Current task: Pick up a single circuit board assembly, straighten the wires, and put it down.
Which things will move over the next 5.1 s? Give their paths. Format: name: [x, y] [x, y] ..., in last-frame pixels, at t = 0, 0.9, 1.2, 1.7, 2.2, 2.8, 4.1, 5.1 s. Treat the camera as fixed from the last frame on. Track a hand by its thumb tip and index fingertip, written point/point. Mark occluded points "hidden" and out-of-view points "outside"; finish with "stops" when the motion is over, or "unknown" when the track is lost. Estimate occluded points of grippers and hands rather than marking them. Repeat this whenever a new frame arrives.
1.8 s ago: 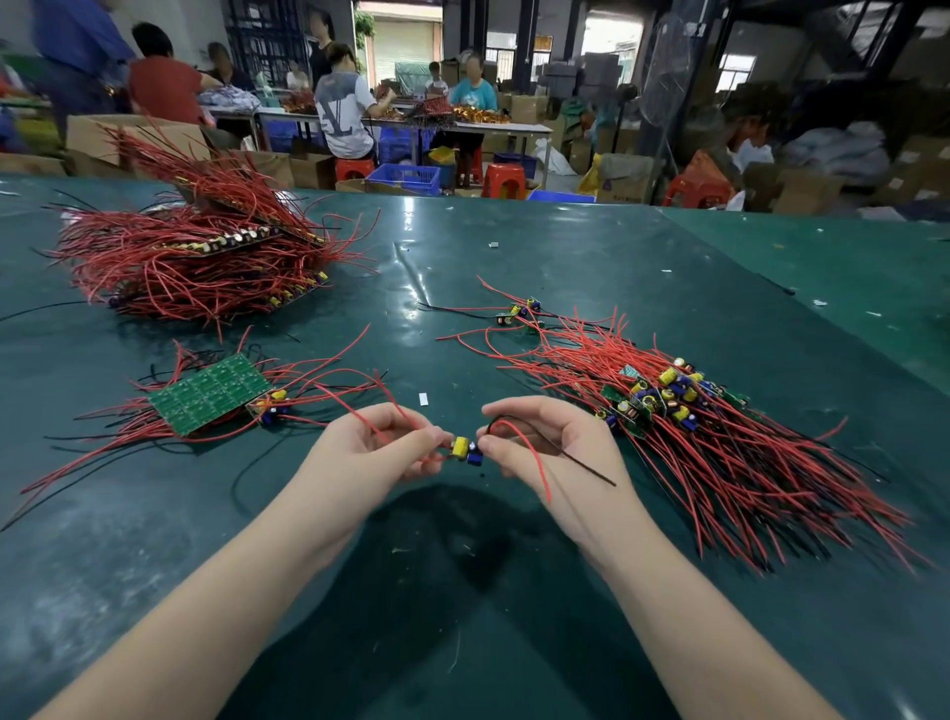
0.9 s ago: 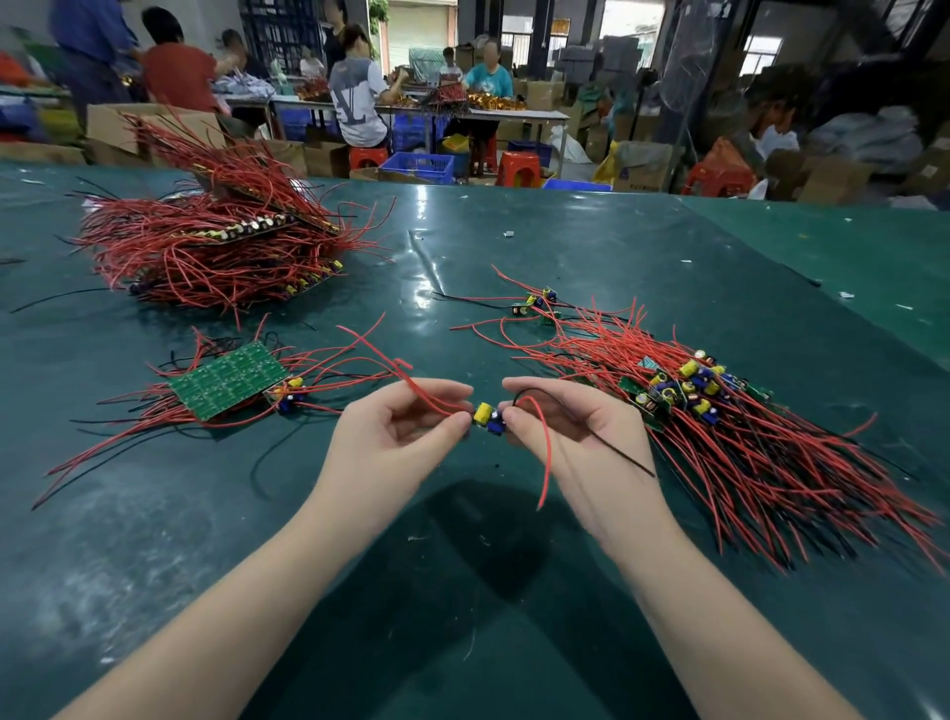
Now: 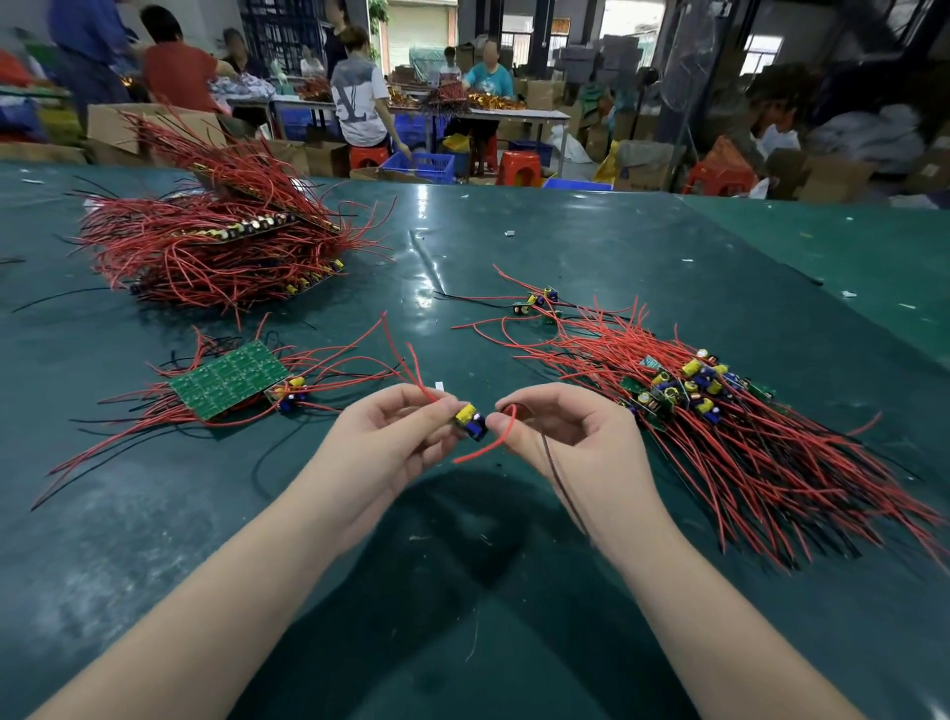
small circuit board with red and black wires: [469, 422] [462, 426] [454, 394] [457, 392] [457, 403] [451, 396] [422, 372] [453, 397]
left hand: [453, 404]/[454, 405] [457, 420]/[460, 390] [456, 402]/[448, 352] [479, 417]/[452, 352] [457, 416]/[464, 379] [442, 398]/[456, 384] [410, 377]/[416, 359] [452, 402]/[450, 385]
right hand: [486, 426]/[497, 412] [488, 442]/[474, 434] [498, 404]/[467, 432] [483, 422]/[469, 452] [498, 418]/[487, 440] [494, 433]/[477, 446] [495, 420]/[485, 467] [487, 428]/[477, 429]

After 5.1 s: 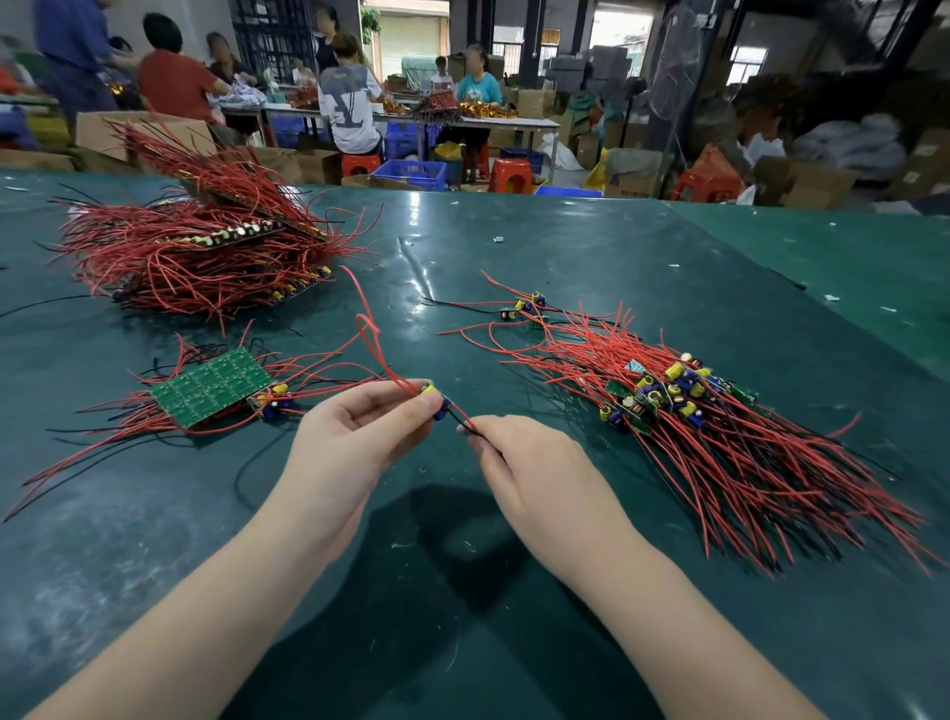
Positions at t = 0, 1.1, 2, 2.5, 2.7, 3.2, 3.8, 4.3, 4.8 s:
small circuit board with red and black wires: [435, 401] [436, 408] [411, 386] [390, 375] [397, 381] [400, 381] [378, 366] [419, 396] [466, 427]
left hand: [432, 406]/[431, 388] [431, 410]/[434, 393] [404, 387]/[410, 373] [381, 376]/[390, 363] [389, 381]/[393, 364] [397, 382]/[396, 365] [368, 365]/[371, 352] [413, 395]/[415, 382] [430, 397]/[447, 388]
right hand: [469, 432]/[461, 433] [480, 418]/[463, 446] [475, 424]/[464, 460] [468, 444]/[461, 484] [478, 446]/[475, 483] [497, 452]/[502, 493] [514, 462]/[499, 482] [470, 437]/[467, 399] [462, 450]/[458, 444]

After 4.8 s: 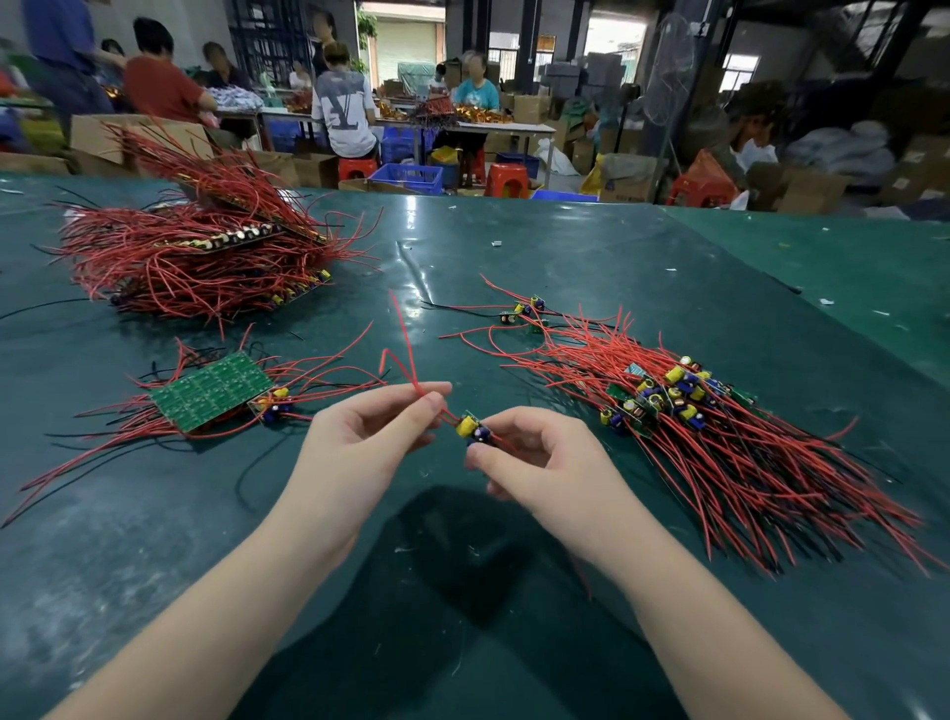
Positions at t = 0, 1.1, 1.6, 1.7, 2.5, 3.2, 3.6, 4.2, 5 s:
small circuit board with red and black wires: [472, 430] [461, 445] [457, 451] [459, 453] [474, 442] [485, 435] [490, 436] [469, 457] [486, 445]
left hand: [437, 400]/[453, 391] [426, 396]/[426, 376] [370, 363]/[392, 365] [367, 370]/[388, 365] [337, 350]/[355, 361] [364, 358]/[394, 367] [372, 366]/[399, 368] [350, 381]/[369, 378] [345, 370]/[359, 371]
right hand: [468, 453]/[464, 447] [461, 449]/[442, 462] [453, 461]/[446, 470] [455, 465]/[448, 472] [472, 452]/[463, 462] [484, 442]/[476, 449] [488, 446]/[481, 455] [474, 473]/[457, 476] [483, 452]/[473, 460]

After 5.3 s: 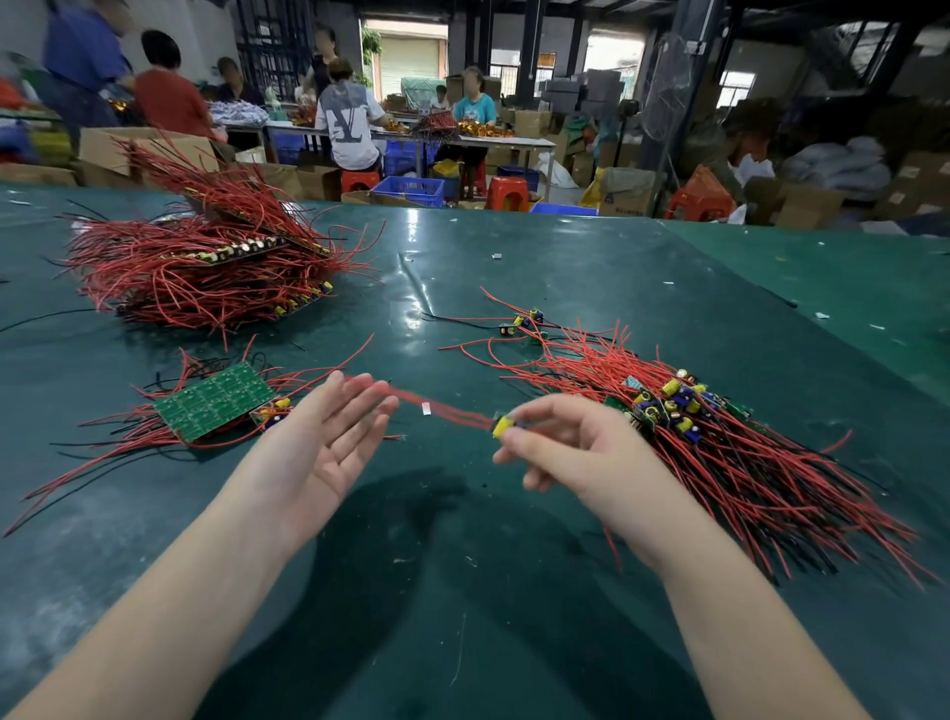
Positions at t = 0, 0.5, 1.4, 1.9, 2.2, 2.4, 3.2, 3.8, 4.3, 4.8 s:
small circuit board with red and black wires: [503, 428] [693, 362] [665, 403] [665, 399] hidden hidden hidden hidden hidden hidden
small circuit board with red and black wires: [267, 414] [267, 414] [322, 430] [348, 438] [420, 415] [454, 436] [476, 456] [479, 464] [493, 445] [528, 414]
small circuit board with red and black wires: [282, 404] [282, 404] [272, 407] [353, 430] [408, 430] [443, 452] [461, 459] [462, 465] [436, 450] [303, 446]
left hand: [346, 374]/[375, 380] [356, 386]/[394, 391] [257, 421]/[277, 380] [350, 423]/[355, 428] [404, 410]/[418, 411] [436, 440]/[452, 424] [468, 458]/[472, 474] [467, 470]/[475, 479] [449, 461]/[447, 470] [307, 428]/[290, 365]
right hand: [501, 434]/[501, 430] [694, 359]/[707, 346] [652, 400]/[649, 389] [548, 419]/[533, 415] [480, 455]/[473, 456] [469, 441]/[463, 434] [477, 452]/[465, 448] [489, 468]/[469, 456] [500, 441]/[484, 433] [536, 406]/[525, 392]

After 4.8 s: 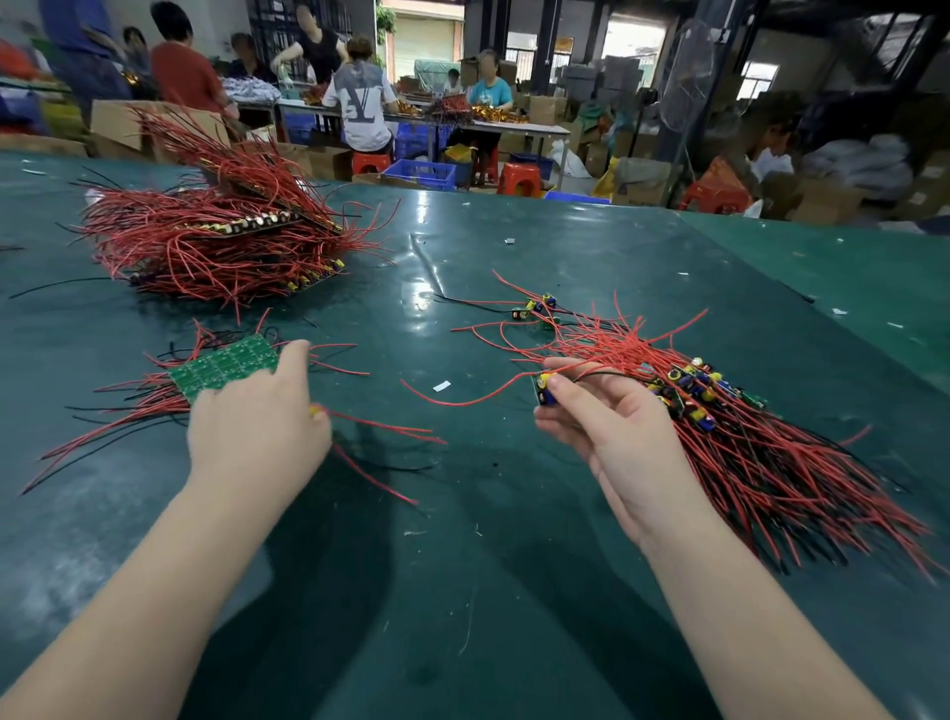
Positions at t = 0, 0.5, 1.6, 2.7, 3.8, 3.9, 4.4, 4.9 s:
small circuit board with red and black wires: [545, 389] [493, 444] [475, 417] [470, 399] [476, 407] [472, 405] [464, 389] [460, 387]
left hand: [319, 399]/[303, 335] [495, 461]/[509, 406] [450, 410]/[435, 412] [469, 405]/[464, 382] [477, 422]/[470, 396] [477, 418]/[470, 396] [461, 400]/[464, 377] [455, 396]/[456, 374]
right hand: [551, 383]/[540, 369] [490, 429]/[482, 431] [501, 415]/[498, 410] [498, 409]/[500, 396] [511, 414]/[514, 403] [510, 414]/[515, 404] [532, 392]/[534, 384] [558, 373]/[554, 361]

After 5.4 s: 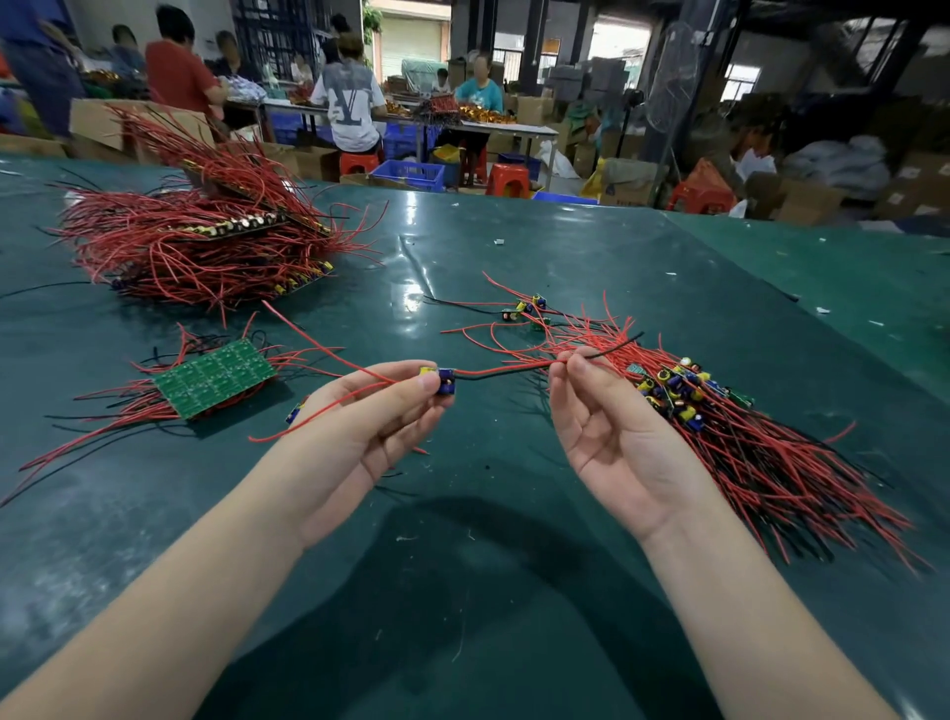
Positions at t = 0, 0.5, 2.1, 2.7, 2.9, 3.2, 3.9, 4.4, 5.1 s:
small circuit board with red and black wires: [438, 380] [431, 374] [388, 351] [402, 365] [389, 364] [396, 369] [396, 358] [387, 363] [405, 373]
left hand: [427, 385]/[438, 371] [424, 376]/[432, 367] [392, 357]/[387, 334] [389, 366]/[402, 357] [377, 363]/[389, 355] [383, 366]/[398, 355] [381, 355]/[391, 352] [376, 359]/[386, 355] [400, 372]/[406, 362]
right hand: [577, 367]/[581, 352] [570, 366]/[570, 356] [532, 421]/[563, 457] [564, 373]/[561, 409] [550, 393]/[580, 432] [526, 455]/[560, 486] [574, 360]/[581, 400] [581, 354]/[544, 390] [525, 406]/[543, 446]

